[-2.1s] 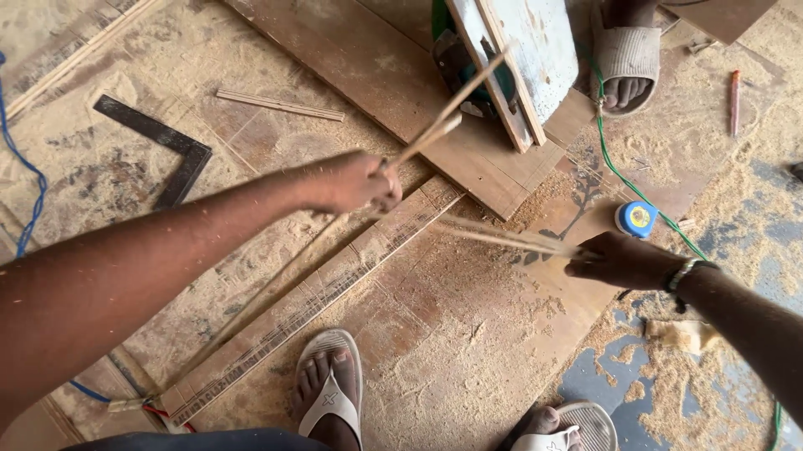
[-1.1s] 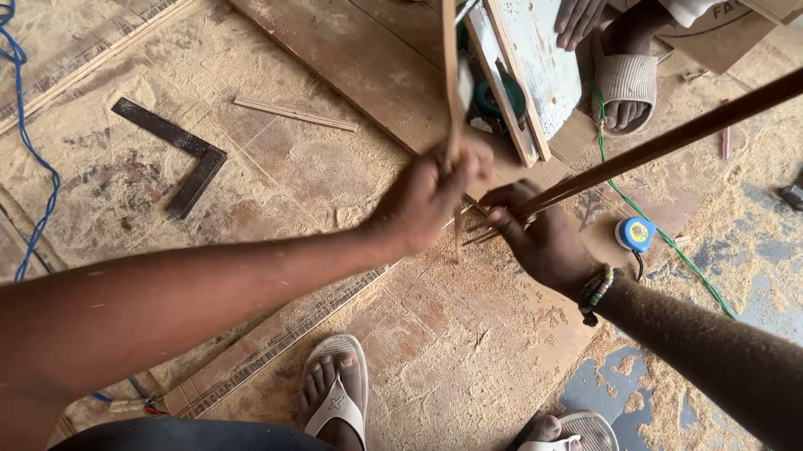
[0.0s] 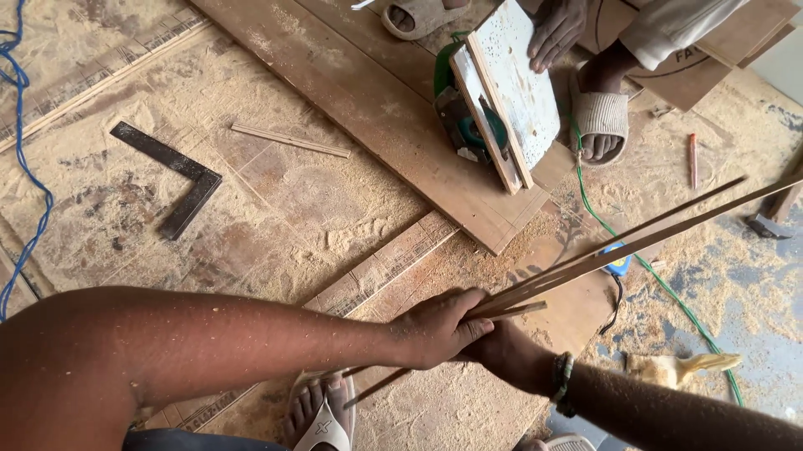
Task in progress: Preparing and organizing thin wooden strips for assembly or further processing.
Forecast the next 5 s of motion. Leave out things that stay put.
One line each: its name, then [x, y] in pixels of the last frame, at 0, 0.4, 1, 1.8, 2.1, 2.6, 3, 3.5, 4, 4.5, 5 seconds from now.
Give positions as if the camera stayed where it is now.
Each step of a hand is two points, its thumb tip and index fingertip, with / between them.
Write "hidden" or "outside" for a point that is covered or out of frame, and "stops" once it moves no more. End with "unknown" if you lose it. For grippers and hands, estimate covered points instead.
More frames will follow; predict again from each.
bundle of thin wooden strips: [565, 273] [478, 313] [430, 349] [456, 314] [448, 324] [450, 310] [455, 293] [461, 298] [445, 306] [451, 320] [447, 309]
left hand: [491, 327]/[481, 312] [470, 336]/[463, 328] [412, 367]/[410, 360] [432, 336]/[420, 336] [447, 348]/[444, 349] [448, 327]/[444, 339] [450, 315]/[451, 323] [455, 319]/[459, 325] [425, 325]/[422, 326] [424, 344]/[408, 330] [424, 310]/[421, 309]
right hand: [452, 352]/[447, 340] [439, 356]/[436, 355] [447, 356]/[460, 362] [467, 327]/[471, 323] [458, 345]/[437, 319] [476, 323]/[460, 292] [477, 310]/[487, 316] [465, 312]/[466, 328] [495, 291]/[498, 312] [474, 330]/[473, 295] [498, 333]/[506, 335]

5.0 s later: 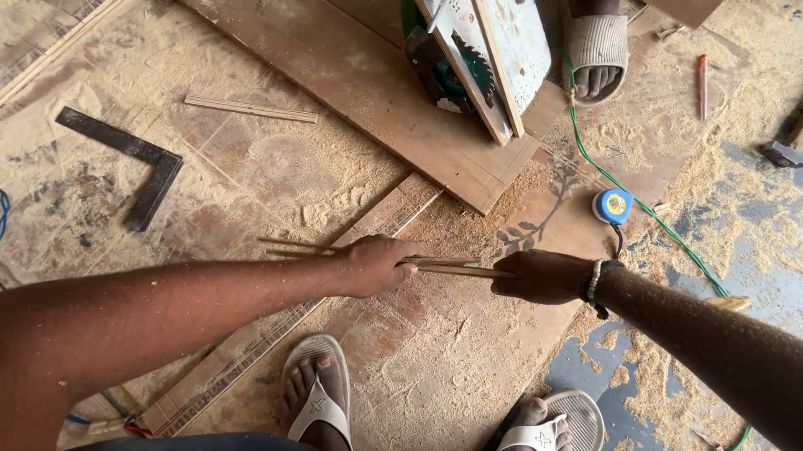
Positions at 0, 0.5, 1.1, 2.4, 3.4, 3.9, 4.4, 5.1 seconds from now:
bundle of thin wooden strips: [439, 266] [508, 274] [485, 194] [480, 262] [498, 226] [549, 260] [583, 283] [523, 133]
green circular saw with white base plate: [479, 60] [479, 60] [479, 60] [479, 60] [479, 60] [479, 60] [458, 46] [382, 127]
pair of thin wooden strips: hidden [348, 259] [172, 290] stops
left hand: [415, 268]/[412, 267] [374, 247]/[359, 226] [454, 192]/[446, 156] [441, 265]/[419, 253] [417, 193]/[417, 199] [380, 20]/outside [413, 53]/[404, 43] [378, 174]/[355, 168]
right hand: [493, 287]/[502, 288] [542, 276]/[546, 270] [517, 233]/[520, 228] [495, 270]/[493, 245] [523, 242]/[532, 238] unknown

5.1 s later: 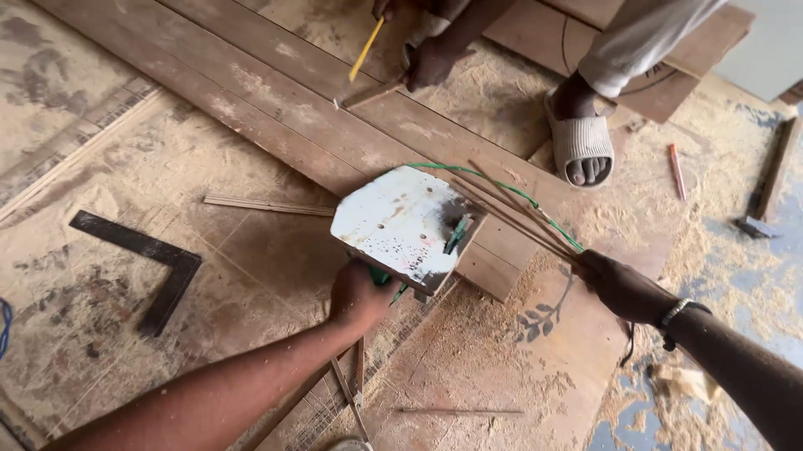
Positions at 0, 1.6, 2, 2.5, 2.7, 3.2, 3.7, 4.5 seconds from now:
bundle of thin wooden strips: [527, 223] [389, 242] [443, 338] [481, 373] [351, 437] [452, 405] [429, 399] [415, 401]
green circular saw with white base plate: [404, 232] [179, 372] stops
left hand: [402, 274]/[379, 268] outside [221, 430]/[197, 369] [177, 431]/[246, 360] [265, 424]/[328, 397] outside [351, 440]/[333, 437] [295, 426]/[335, 402]
right hand: [583, 268]/[577, 266] [487, 287]/[475, 274] [527, 326]/[522, 317] [569, 350]/[566, 348] unknown

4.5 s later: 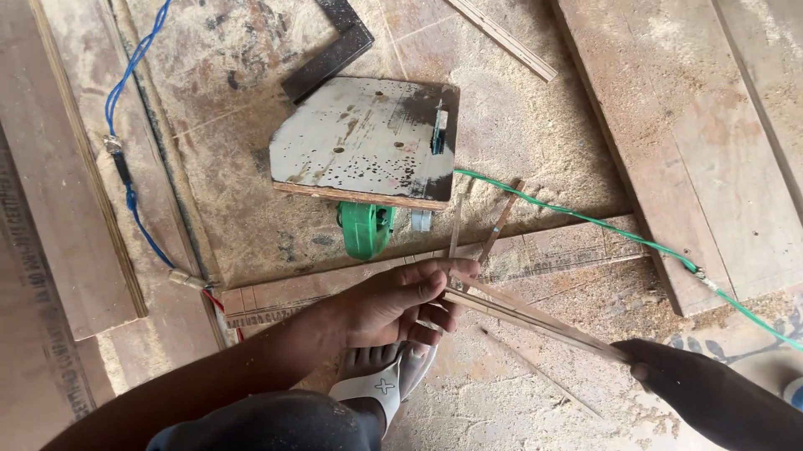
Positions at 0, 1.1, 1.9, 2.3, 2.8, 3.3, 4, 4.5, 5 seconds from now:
bundle of thin wooden strips: [540, 323] [544, 313] [600, 269] [584, 111] [536, 110] [529, 115] [546, 135] [553, 299] [561, 304]
left hand: [439, 277]/[474, 275] [452, 291]/[460, 268] [426, 301]/[428, 276] [404, 250]/[374, 213] [400, 244]/[381, 219] [398, 241]/[380, 218] [394, 242]/[380, 219] [427, 309]/[413, 281] [450, 318]/[437, 317]
right hand: [630, 372]/[622, 354] [645, 362]/[634, 336] [709, 302]/[707, 309] [655, 137]/[651, 139] [563, 107]/[572, 118] [545, 112]/[557, 121] [565, 133]/[574, 146] [574, 302]/[573, 291] [607, 305]/[613, 302]

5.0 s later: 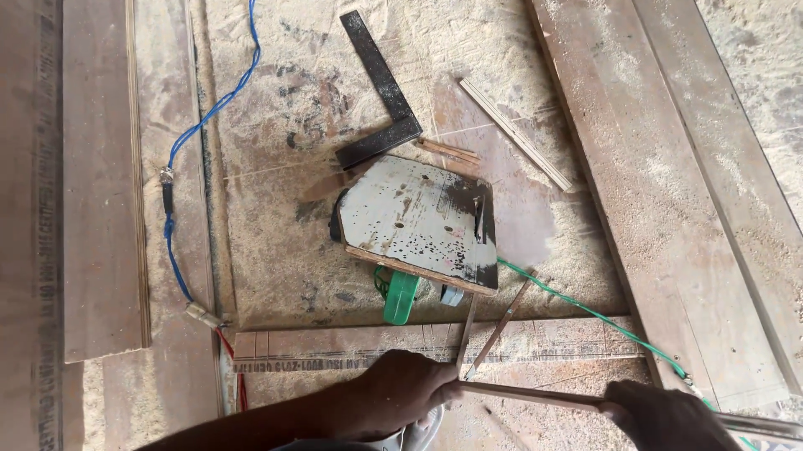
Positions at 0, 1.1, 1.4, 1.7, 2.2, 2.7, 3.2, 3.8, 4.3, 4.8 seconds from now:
bundle of thin wooden strips: [565, 400] [540, 213] [545, 215] [546, 218] [574, 251] [506, 445] [534, 410] [551, 210] [509, 199] [497, 202]
left hand: [461, 398]/[445, 394] [412, 316]/[400, 287] [412, 314]/[395, 284] [413, 309]/[401, 283] [411, 306]/[396, 281] outside/[454, 439] [468, 410]/[455, 395] [420, 320]/[400, 295] [417, 311]/[408, 287] [416, 308]/[410, 284]
right hand: [605, 407]/[608, 404] [560, 217]/[568, 221] [571, 220]/[577, 226] [567, 223]/[572, 231] [605, 264]/[610, 275] [522, 438]/[536, 437] [593, 432]/[594, 423] [634, 258]/[637, 264] [556, 220]/[561, 222] [550, 224]/[555, 226]

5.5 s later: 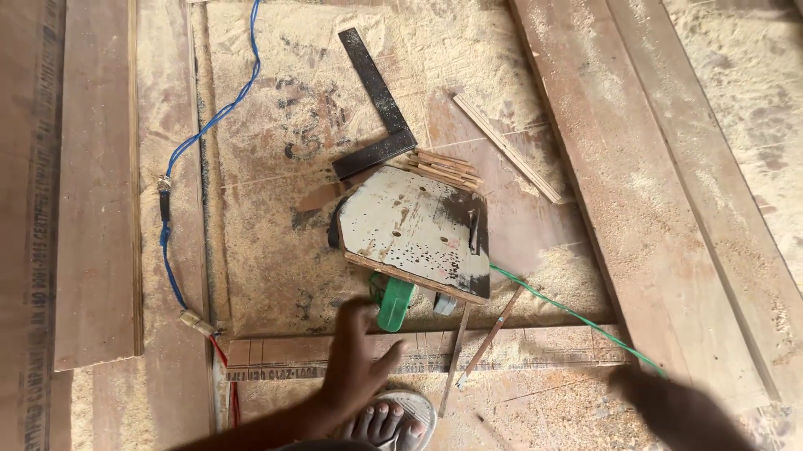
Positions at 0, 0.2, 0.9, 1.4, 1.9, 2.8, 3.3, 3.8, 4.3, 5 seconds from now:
bundle of thin wooden strips: [505, 393] [507, 439] [511, 418] [567, 222] [484, 202] [522, 241] [559, 423] [603, 294] [520, 421] [533, 362]
green circular saw with white base plate: [413, 238] [413, 238] [413, 238] [418, 241] [419, 243] [423, 237] [435, 230] stops
left hand: [403, 345]/[382, 310] [444, 440]/[443, 404] [473, 422]/[466, 398] [418, 331]/[402, 309] [417, 323]/[413, 311] [421, 313]/[407, 288] [427, 408]/[419, 389] [448, 430]/[448, 419] [520, 427]/[512, 408] [505, 383]/[497, 410]
right hand: [620, 385]/[616, 372] outside/[565, 445] [569, 441]/[568, 427] [610, 266]/[614, 264] [524, 221]/[532, 223] [545, 261]/[550, 260] outside/[576, 448] [620, 321]/[602, 338] [543, 435]/[529, 444] [557, 398]/[527, 380]

